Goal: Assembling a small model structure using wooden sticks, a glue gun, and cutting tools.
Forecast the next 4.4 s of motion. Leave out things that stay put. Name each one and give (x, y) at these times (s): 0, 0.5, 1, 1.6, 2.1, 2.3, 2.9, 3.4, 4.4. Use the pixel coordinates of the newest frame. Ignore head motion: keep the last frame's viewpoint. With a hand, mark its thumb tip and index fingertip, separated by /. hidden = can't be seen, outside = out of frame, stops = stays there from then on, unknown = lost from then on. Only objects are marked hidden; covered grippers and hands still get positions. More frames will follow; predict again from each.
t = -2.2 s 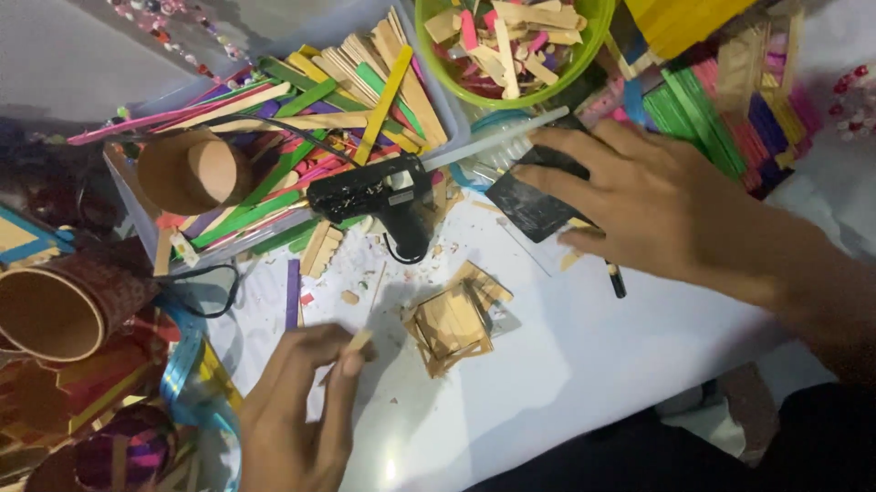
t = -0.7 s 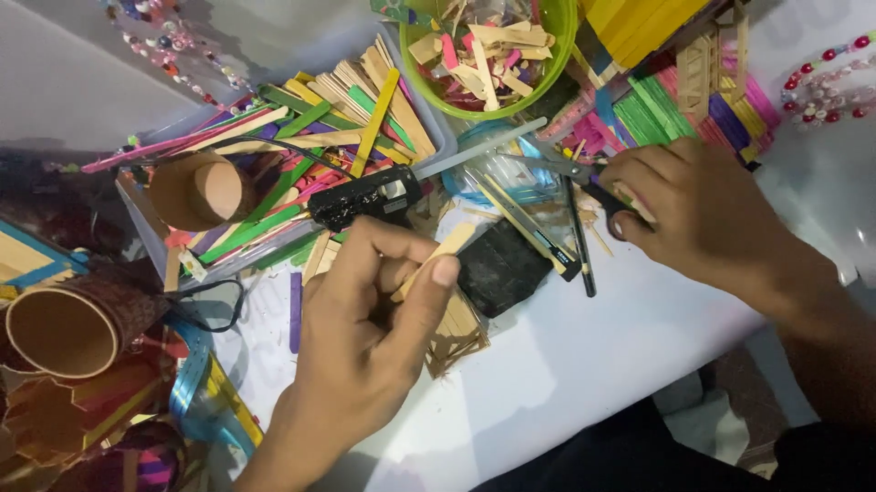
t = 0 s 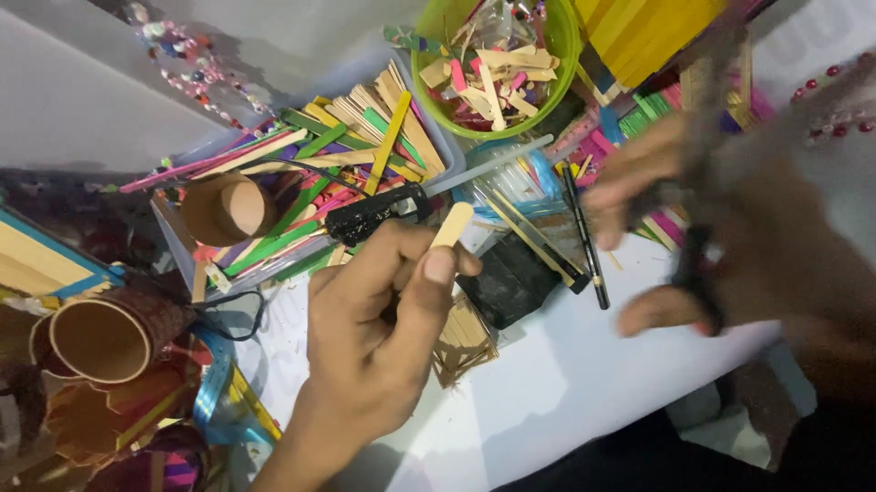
plain wooden craft stick: (439, 246) (464, 258) (482, 260) (400, 242) (418, 232) (422, 229) (422, 240) (422, 244) (413, 235)
black-handled scissors: (701, 191) (571, 154) (590, 157) (527, 229) (503, 229) (505, 225) (501, 236) (500, 237) (491, 228)
left hand: (444, 262)/(472, 275) (477, 261)/(463, 303) (489, 266)/(486, 276) (407, 250)/(439, 232) (429, 235)/(447, 208) (431, 232)/(451, 205) (428, 244)/(444, 223) (430, 247)/(445, 218) (420, 240)/(440, 215)
right hand: (626, 328)/(616, 229) (502, 237)/(504, 199) (521, 244)/(524, 206) (529, 338)/(515, 223) (527, 362)/(508, 241) (530, 368)/(507, 243) (521, 375)/(505, 245) (518, 378)/(505, 247) (509, 357)/(501, 238)

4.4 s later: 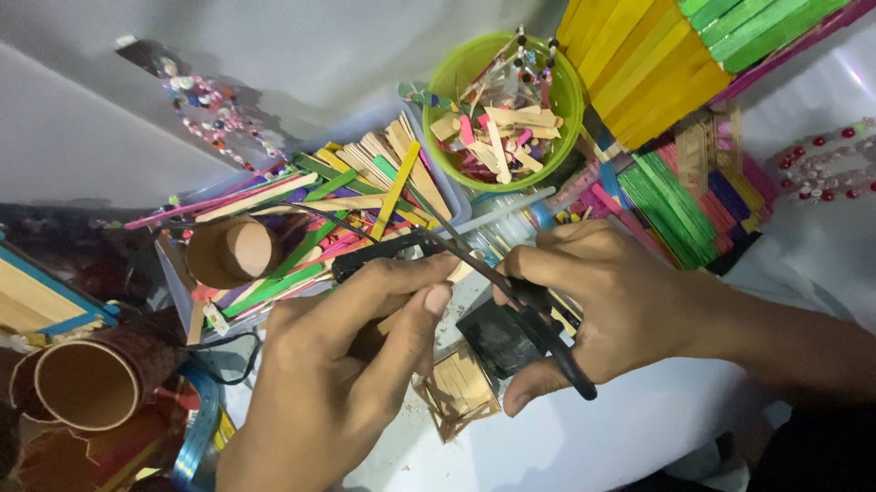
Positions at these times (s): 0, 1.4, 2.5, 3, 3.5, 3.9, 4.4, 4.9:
plain wooden craft stick: (426, 295) (424, 300) (426, 302) (425, 303) (427, 301) (431, 326) (491, 397) (482, 381)
black-handled scissors: (500, 284) (496, 282) (498, 283) (496, 284) (553, 154) (606, 252) (614, 241) (625, 244)
small wooden stick model frame: (457, 391) (457, 391) (457, 391) (457, 391) (457, 391) (457, 391) (484, 409) (421, 385)
left hand: (434, 301)/(452, 275) (436, 305)/(457, 275) (435, 306)/(452, 279) (433, 308)/(454, 277) (433, 306)/(459, 256) (435, 339)/(447, 311) (492, 397)/(483, 415) (433, 397)/(429, 397)
right hand: (516, 420)/(508, 294) (510, 417)/(512, 303) (512, 420)/(491, 256) (510, 415)/(491, 251) (537, 254)/(536, 84) (656, 288)/(621, 258) (679, 257)/(662, 250) (516, 321)/(528, 314)

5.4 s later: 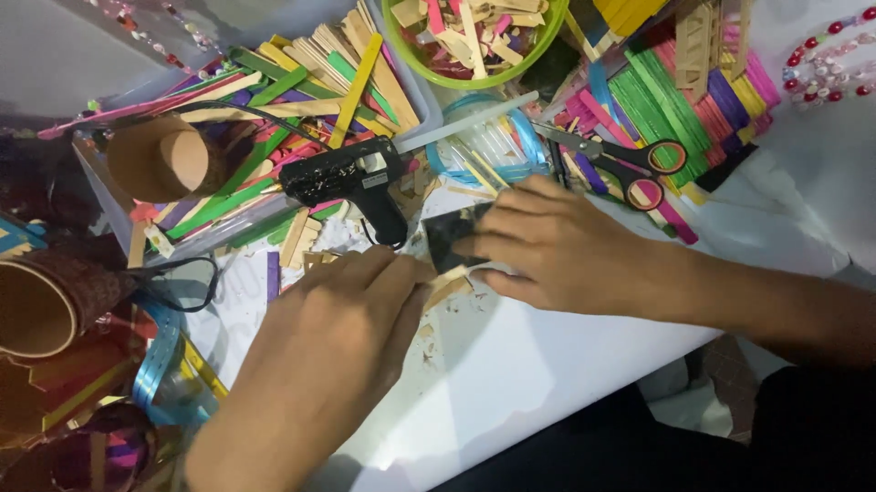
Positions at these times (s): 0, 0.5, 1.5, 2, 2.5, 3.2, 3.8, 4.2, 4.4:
plain wooden craft stick: (441, 280) (480, 255) (504, 248) (499, 242) (505, 243) (497, 242) (505, 238) (499, 237) (527, 183)
black sandpaper piece: (458, 238) (466, 220) (456, 223) (454, 222) stops
left hand: (425, 296)/(419, 291) (443, 261)/(450, 259) (462, 281)/(476, 245) (459, 287)/(475, 241) (460, 280)/(475, 240) (461, 283)/(471, 239) (466, 292)/(476, 239) stops
right hand: (476, 271)/(470, 246) (504, 257)/(484, 239) (489, 228)/(507, 234) (485, 226)/(505, 235) (490, 227)/(510, 237) (484, 228)/(500, 236) (492, 220)/(510, 229) (487, 223)/(505, 229) (472, 221)/(475, 222)

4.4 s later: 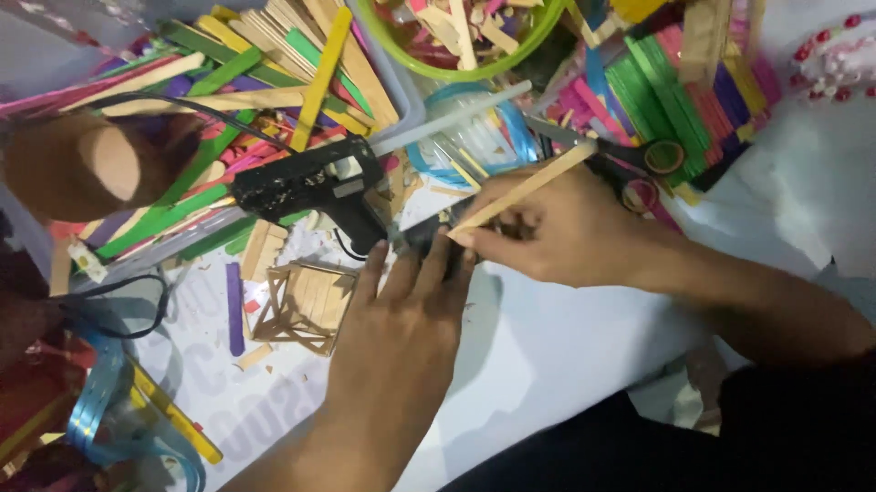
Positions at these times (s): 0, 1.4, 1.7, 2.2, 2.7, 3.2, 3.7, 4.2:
plain wooden craft stick: (523, 190) (494, 226) (487, 285) (605, 192) (616, 182) (562, 213) (561, 210) (553, 217)
black sandpaper piece: (435, 238) (471, 270) stops
small wooden stick model frame: (304, 306) (319, 312) (389, 329) (497, 230) (497, 219) (498, 195) (507, 200) (518, 188)
left hand: (450, 303)/(466, 244) (346, 369)/(310, 336) (355, 361)/(365, 350) (533, 324)/(469, 161) (505, 289)/(456, 156) (509, 267)/(475, 173) (526, 276)/(491, 189) (520, 268)/(506, 191)
right hand: (462, 232)/(465, 233) (483, 242)/(478, 228) (478, 325)/(442, 255) (560, 222)/(539, 220) (615, 207)/(609, 154) (549, 232)/(575, 198) (547, 226)/(557, 192) (554, 232)/(570, 214)

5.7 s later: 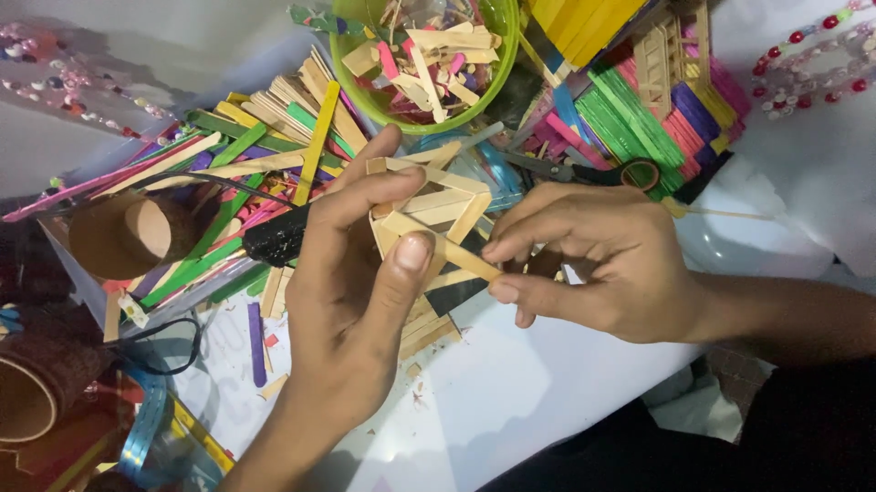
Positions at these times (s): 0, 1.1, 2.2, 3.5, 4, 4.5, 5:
plain wooden craft stick: (446, 249) (445, 252) (450, 346) (466, 349) (463, 355) (461, 350) (426, 347)
small wooden stick model frame: (430, 219) (428, 218) (431, 284) (460, 275) (458, 280) (455, 276) (420, 285)
left hand: (414, 241)/(410, 183) (416, 241)/(411, 182) (447, 303)/(450, 222) (481, 306)/(492, 206) (478, 305)/(492, 208) (476, 302)/(489, 203) (438, 289)/(443, 188)
right hand: (498, 295)/(489, 252) (492, 302)/(487, 257) (513, 224)/(501, 186) (504, 290)/(507, 271) (511, 289)/(509, 272) (513, 287)/(508, 273) (524, 203)/(533, 181)

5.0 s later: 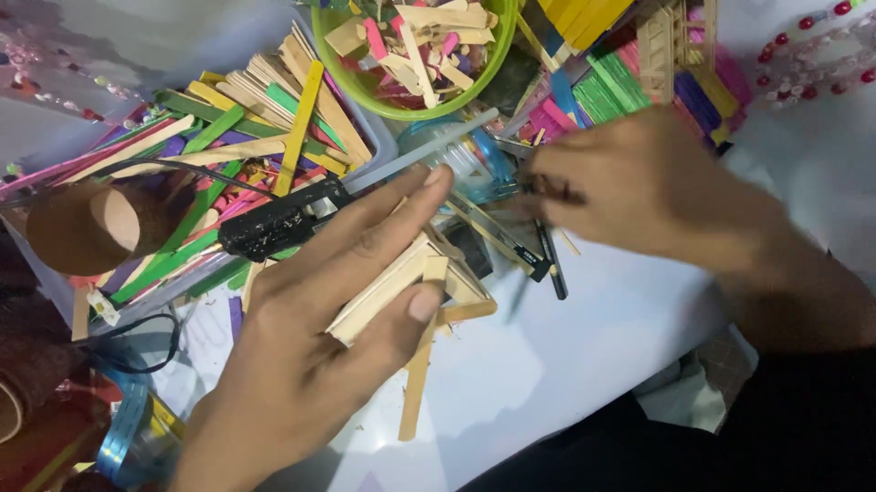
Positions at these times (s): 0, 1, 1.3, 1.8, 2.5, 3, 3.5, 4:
plain wooden craft stick: (420, 358) (411, 417) (389, 432) (392, 420) (398, 419) (403, 410) stops
small wooden stick model frame: (413, 290) (419, 338) (397, 348) (404, 342) (409, 343) stops
dark pencil: (547, 246) (719, 156) (566, 384) (542, 349) (547, 340) (549, 339) (545, 339) (542, 335)
left hand: (433, 295)/(439, 183) (449, 350)/(463, 240) (437, 354)/(452, 251) (435, 351)/(459, 254) (448, 355)/(459, 262) (448, 353)/(462, 251) stops
right hand: (521, 195)/(531, 171) (646, 206)/(607, 201) (590, 404)/(586, 390) (500, 390)/(526, 378) (494, 349)/(550, 361) (492, 342)/(567, 358) (494, 337)/(575, 355) (493, 352)/(543, 357)

